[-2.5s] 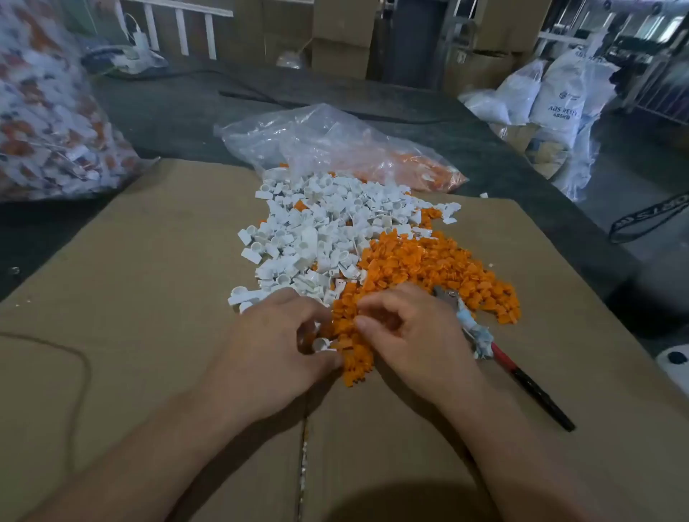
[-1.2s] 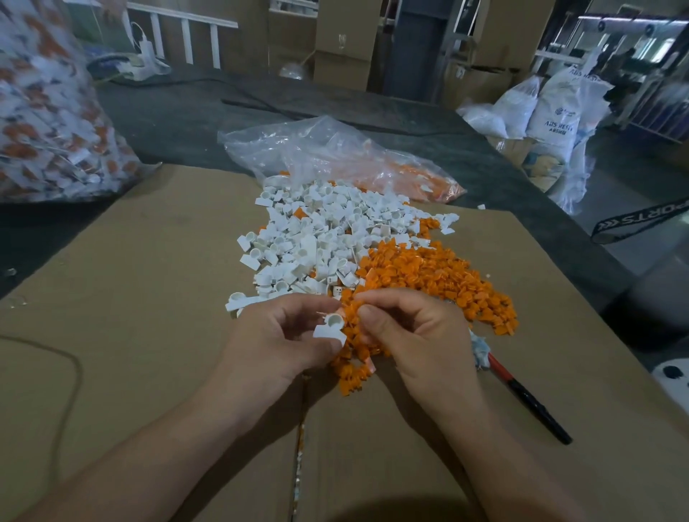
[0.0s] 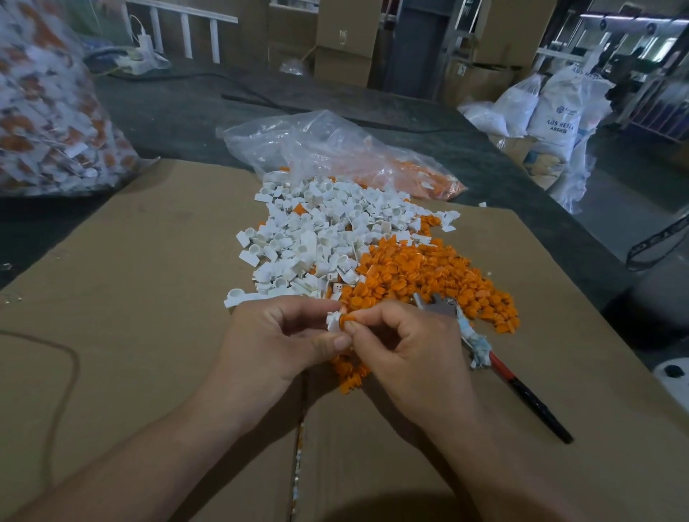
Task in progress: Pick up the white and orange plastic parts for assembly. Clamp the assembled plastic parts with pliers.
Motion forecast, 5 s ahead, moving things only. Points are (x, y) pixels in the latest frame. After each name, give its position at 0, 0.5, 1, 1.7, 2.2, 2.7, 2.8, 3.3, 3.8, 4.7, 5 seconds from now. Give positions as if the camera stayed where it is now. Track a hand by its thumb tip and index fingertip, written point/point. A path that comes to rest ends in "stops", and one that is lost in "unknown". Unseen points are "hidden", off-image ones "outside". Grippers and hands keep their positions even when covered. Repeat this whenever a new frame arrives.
metal pliers with red and black handles: (480, 349) (480, 349) (480, 349) (480, 349) (480, 349) (480, 349) (480, 349) (480, 349) (480, 349) (491, 304) (491, 308)
orange plastic cap: (346, 320) (347, 323) (338, 325) (336, 332) (340, 333) (339, 337) (340, 338) (341, 325) (339, 318) (333, 306) (332, 307)
left hand: (357, 347)/(349, 304) (350, 343)/(355, 298) (359, 347)/(339, 319) (338, 352)/(334, 342) (339, 349)/(338, 347) (336, 344)/(337, 345) (336, 344)/(337, 346) (341, 337)/(339, 335) (339, 332)/(334, 326) (333, 317)/(327, 313) (331, 320)/(325, 313)
right hand: (345, 321)/(338, 321) (342, 331)/(342, 329) (326, 342)/(327, 279) (330, 350)/(326, 303) (339, 333)/(331, 324) (337, 333)/(328, 327) (338, 333)/(330, 328) (372, 310)/(365, 301) (418, 378)/(472, 307) (451, 316)/(436, 306) (448, 341)/(426, 307)

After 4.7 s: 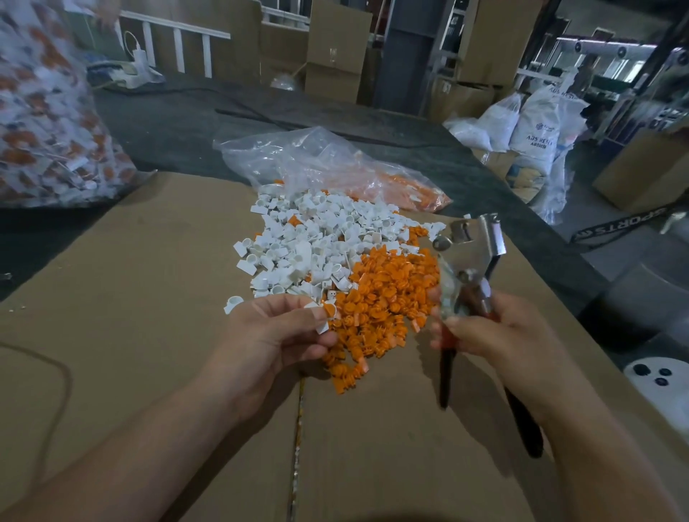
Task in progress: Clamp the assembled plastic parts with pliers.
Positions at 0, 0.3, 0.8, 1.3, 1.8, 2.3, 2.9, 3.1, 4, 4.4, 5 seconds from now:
metal pliers with red and black handles: (472, 307) (471, 310) (451, 318) (400, 325) (404, 325) (406, 345) (402, 340) (398, 344) (385, 350) (375, 356) (370, 358)
white plastic part: (322, 317) (321, 317) (324, 305) (315, 297) (314, 296) (320, 299) (321, 306) (321, 308) (315, 297) (309, 302) (309, 304)
orange plastic cap: (328, 311) (328, 311) (328, 299) (323, 291) (322, 290) (329, 297) (328, 303) (330, 305) (324, 297) (319, 303) (318, 306)
left hand: (329, 320)/(323, 317) (327, 323)/(321, 318) (325, 308)/(321, 306) (329, 303)/(321, 303) (335, 299)/(318, 299) (344, 312)/(325, 306) (333, 312)/(327, 312) (329, 317)/(328, 313) (341, 311)/(322, 309) (326, 310)/(317, 311) (337, 315)/(319, 311)
right hand: (437, 320)/(423, 310) (433, 342)/(414, 311) (419, 340)/(406, 342) (380, 337)/(408, 336) (384, 336)/(409, 334) (384, 362)/(391, 390) (369, 386)/(401, 337) (370, 379)/(391, 296) (362, 359)/(359, 318) (360, 367)/(383, 376) (359, 369)/(380, 368)

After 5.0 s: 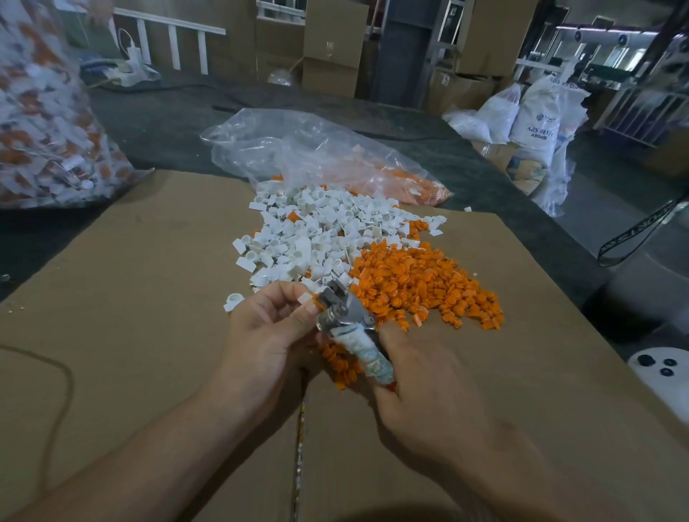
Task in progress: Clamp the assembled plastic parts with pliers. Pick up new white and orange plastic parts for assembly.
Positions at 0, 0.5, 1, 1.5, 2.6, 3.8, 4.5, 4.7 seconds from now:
metal pliers with red and black handles: (371, 353) (429, 305) (442, 318) stops
white plastic part: (308, 299) (213, 264) (210, 295) hidden (205, 304) stops
orange plastic cap: (318, 301) (219, 259) (211, 290) hidden (210, 296) stops
white plastic part: hidden hidden hidden (235, 297) (323, 322) (344, 325) (339, 318) (340, 320)
left hand: (338, 310)/(319, 306) (219, 257)/(217, 253) (202, 283)/(198, 261) (231, 302)/(239, 318) (327, 334)/(341, 309) (351, 327)/(373, 303) (350, 314)/(373, 302) (352, 327)/(375, 305)
right hand: (361, 365)/(382, 363) (398, 315)/(420, 289) (409, 328)/(436, 303) (397, 324)/(435, 290) (361, 328)/(355, 318) (355, 334)/(360, 343) (341, 338)/(342, 338) (358, 326)/(358, 305)

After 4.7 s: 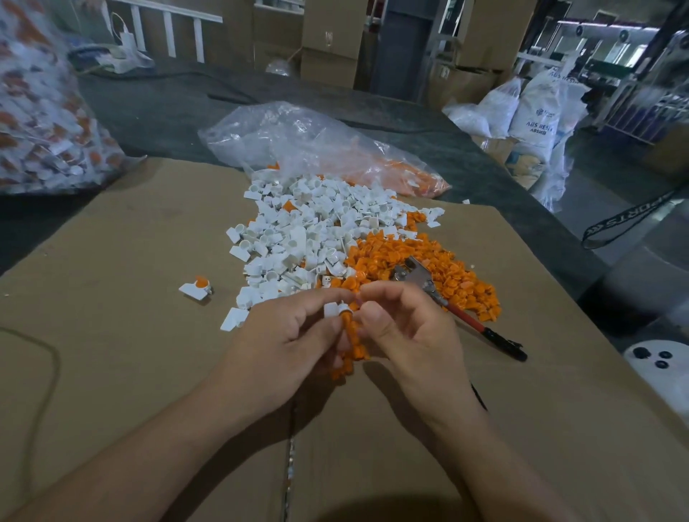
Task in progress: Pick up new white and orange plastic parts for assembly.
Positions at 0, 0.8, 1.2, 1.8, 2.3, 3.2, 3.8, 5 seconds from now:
white plastic part: (335, 309) (330, 310) (327, 320) (327, 319) (327, 320) (330, 327) stops
orange plastic cap: (347, 317) (343, 320) (339, 329) (339, 326) (340, 325) (340, 324) (342, 330) (346, 332)
left hand: (347, 316)/(371, 293) (336, 317)/(331, 321) (347, 330)/(337, 329) (340, 330)/(338, 329) (340, 331)/(340, 332) (340, 340)/(337, 331) (346, 348)/(340, 338) (347, 343)/(344, 333)
right hand: (353, 315)/(354, 294) (346, 326)/(338, 291) (337, 340)/(327, 311) (339, 334)/(334, 290) (340, 337)/(341, 287) (334, 344)/(330, 304) (339, 337)/(331, 303) (349, 335)/(335, 314)

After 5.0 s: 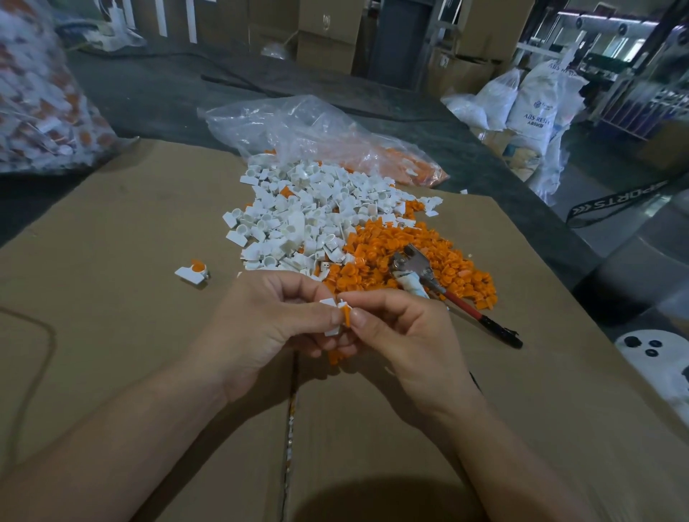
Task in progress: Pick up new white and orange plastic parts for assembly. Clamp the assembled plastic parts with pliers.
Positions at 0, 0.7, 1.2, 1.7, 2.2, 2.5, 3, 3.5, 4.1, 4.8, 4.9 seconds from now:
metal pliers with red and black handles: (435, 295) (435, 295) (450, 301) (400, 307) (393, 314) (389, 316) (397, 304) (463, 299) (460, 306) (461, 318) (461, 318)
white plastic part: (333, 313) (325, 295) (325, 288) (307, 256) (308, 263) (305, 267) (270, 241) (195, 253) (188, 257) stops
orange plastic cap: (347, 316) (335, 294) (333, 284) (321, 257) (323, 265) (321, 269) (283, 242) hidden hidden (194, 266) (194, 266)
left hand: (348, 326)/(345, 317) (336, 310)/(334, 304) (333, 298)/(327, 293) (324, 264)/(321, 265) (328, 274)/(324, 273) (322, 273)/(316, 274) (283, 245)/(279, 232) (203, 248)/(196, 236) (246, 284)/(249, 284) (319, 302)/(315, 288) (322, 303)/(319, 288)
right hand: (349, 319)/(335, 298) (425, 300)/(436, 256) (445, 318)/(453, 279) (388, 324)/(388, 259) (386, 327)/(368, 305) (389, 331)/(382, 332) (375, 317)/(380, 281) (430, 314)/(468, 277) (419, 319)/(465, 282) (344, 305)/(346, 291) (342, 306)/(344, 288)

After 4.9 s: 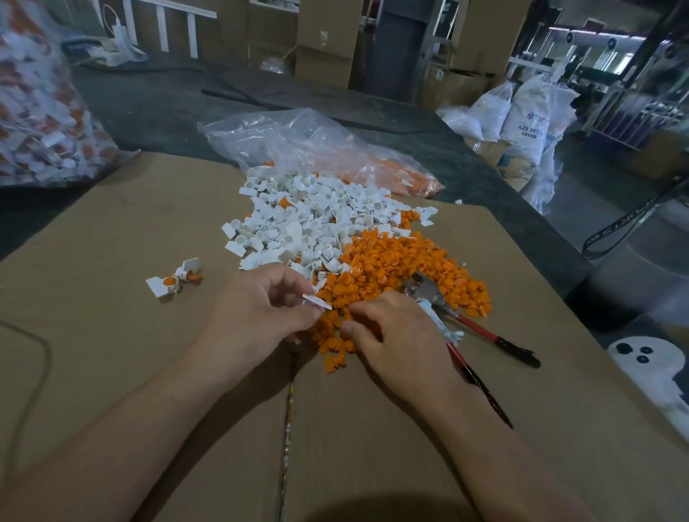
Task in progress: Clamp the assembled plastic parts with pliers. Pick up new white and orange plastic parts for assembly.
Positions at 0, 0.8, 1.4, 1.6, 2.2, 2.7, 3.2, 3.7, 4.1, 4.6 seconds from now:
white plastic part: (317, 301) (310, 305) (318, 305) (327, 310) (337, 312) (329, 304) (326, 309) stops
orange plastic cap: hidden hidden (360, 309) (346, 310) (346, 309) (342, 313) (338, 319) stops
left hand: (319, 312)/(316, 297) (325, 319)/(327, 298) (326, 316)/(333, 290) (333, 325)/(337, 299) (339, 325)/(347, 305) (334, 315)/(347, 297) (337, 320)/(355, 310) (334, 325)/(351, 313) (333, 326)/(346, 311) (340, 330)/(337, 315)
right hand: (338, 315)/(340, 296) (332, 320)/(348, 310) (340, 312)/(356, 309) (335, 319)/(337, 311) (341, 319)/(343, 318) (345, 319)/(342, 286) (339, 324)/(329, 298) (337, 324)/(327, 300) (331, 328)/(331, 274) (336, 325)/(326, 297)

